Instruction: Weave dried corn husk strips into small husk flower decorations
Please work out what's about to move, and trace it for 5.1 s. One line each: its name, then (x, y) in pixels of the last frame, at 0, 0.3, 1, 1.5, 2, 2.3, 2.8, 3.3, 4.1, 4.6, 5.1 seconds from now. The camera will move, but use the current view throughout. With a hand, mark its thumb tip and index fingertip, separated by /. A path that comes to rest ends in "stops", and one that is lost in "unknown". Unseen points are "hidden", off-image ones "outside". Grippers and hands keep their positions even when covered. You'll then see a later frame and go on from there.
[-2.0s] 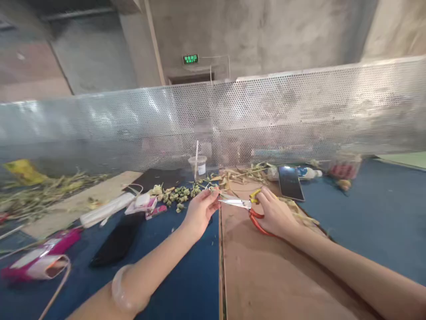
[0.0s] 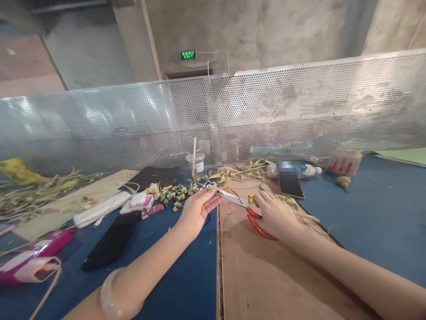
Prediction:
scissors with red and yellow handles: (248, 205) (248, 205) (247, 205) (248, 206) (248, 205) (248, 205) (247, 204) (247, 204) (247, 204) (255, 198) (255, 195)
right hand: (252, 210)/(256, 206) (253, 209)/(255, 205) (252, 210)/(257, 208) (254, 209)/(258, 207) (253, 208)/(258, 207) (253, 207)/(258, 206) (253, 206)/(258, 205) (253, 205)/(258, 205) (251, 207)/(257, 205) (255, 204)/(258, 203) (255, 201)/(257, 202)

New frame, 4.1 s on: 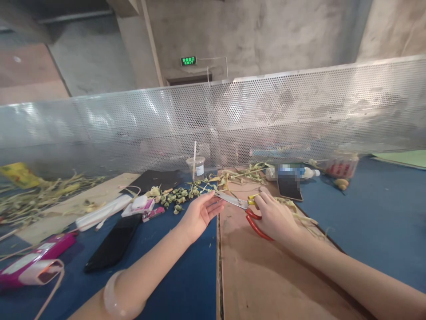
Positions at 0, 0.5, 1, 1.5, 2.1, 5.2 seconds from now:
scissors with red and yellow handles: (247, 207) (255, 201) (256, 198) (259, 199) (258, 202) (267, 194)
small woven husk flower: (214, 193) (217, 192) (216, 193) (225, 198) (236, 213) hidden
left hand: (213, 194)/(215, 194) (214, 194)/(216, 192) (216, 197)/(215, 197) (227, 206)/(225, 199) (238, 222)/(235, 218) (205, 202)/(210, 207)
right hand: (251, 210)/(257, 208) (255, 206)/(258, 206) (255, 204)/(257, 205) (263, 207)/(263, 203) (255, 203)/(256, 206) (262, 128)/(260, 130)

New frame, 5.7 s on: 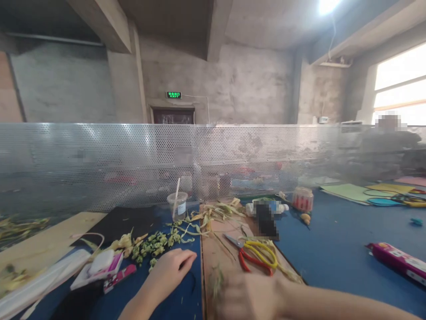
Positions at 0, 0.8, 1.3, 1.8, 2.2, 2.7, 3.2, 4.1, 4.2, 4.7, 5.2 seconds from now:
wide pale green corn husk: (240, 195) (225, 277) (222, 269) (228, 267) (233, 266) (213, 250) (215, 258) (227, 287) (226, 286) (228, 284) (233, 289)
left hand: (192, 257)/(197, 260) (223, 267)/(219, 258) (228, 279)/(222, 251) (222, 279)/(223, 263) (220, 283)/(223, 265) (212, 260)/(205, 249) (213, 265)/(217, 255) (227, 291)/(230, 264) (229, 292)/(231, 262) (230, 296)/(235, 265) (237, 305)/(236, 266)

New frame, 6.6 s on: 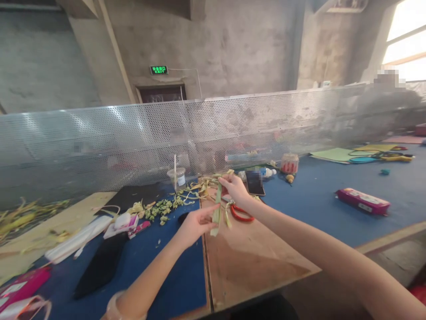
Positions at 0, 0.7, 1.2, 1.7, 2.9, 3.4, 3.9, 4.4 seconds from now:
scissors with red and yellow handles: (240, 212) (243, 214) (246, 200) hidden (227, 228) (228, 232) (229, 231) (230, 229)
wide pale green corn husk: (217, 209) (202, 196) (203, 189) (180, 180) (185, 184) (185, 185) (180, 187) (184, 188)
left hand: (218, 225)/(219, 204) (214, 207)/(213, 201) (215, 201)/(213, 196) (197, 193)/(190, 180) (200, 199)/(196, 184) (201, 199)/(198, 185) (195, 196)/(196, 187) (197, 199)/(199, 190)
right hand: (218, 178)/(218, 183) (240, 208)/(239, 203) (240, 194)/(240, 188) unknown

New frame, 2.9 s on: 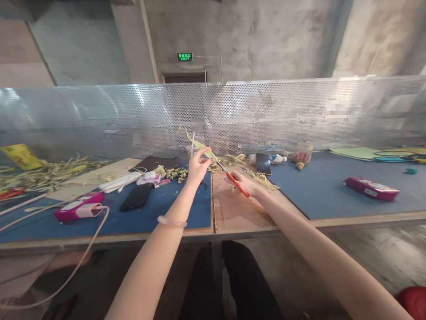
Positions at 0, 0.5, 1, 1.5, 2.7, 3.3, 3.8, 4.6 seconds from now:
scissors with red and yellow handles: (232, 179) (232, 179) (232, 180) (233, 181) (232, 181) (232, 182) (245, 183) (251, 185)
wide pale green corn husk: (201, 147) (201, 148) (197, 148) (200, 149) (202, 150) (201, 150) (210, 160) (209, 157)
left hand: (212, 161)/(210, 149) (212, 161)/(211, 150) (208, 157)/(210, 151) (210, 160)/(212, 154) (210, 159)/(211, 151) (208, 159)/(210, 150) (211, 163)/(209, 146) (211, 164)/(211, 167)
right hand: (225, 180)/(229, 182) (225, 180)/(232, 184) (228, 180)/(236, 186) (228, 184)/(234, 187) (228, 183)/(232, 187) (227, 183)/(231, 186) (245, 176)/(249, 181) (209, 171)/(210, 170)

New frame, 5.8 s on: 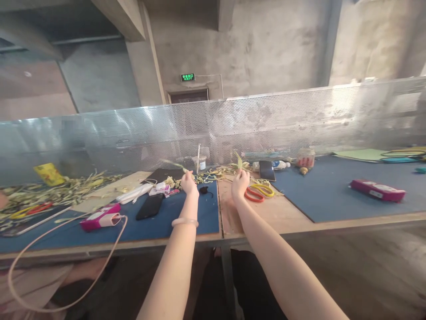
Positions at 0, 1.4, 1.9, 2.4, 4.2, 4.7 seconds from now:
wide pale green corn husk: (240, 164) (215, 170) (215, 170) (217, 170) (212, 168) (213, 168)
left hand: (193, 171)/(195, 170) (215, 181)/(216, 182) (216, 180)/(216, 182) (218, 178)/(218, 182) (216, 176)/(213, 166) (216, 177)/(213, 165)
right hand: (239, 171)/(235, 172) (217, 180)/(217, 178) unknown

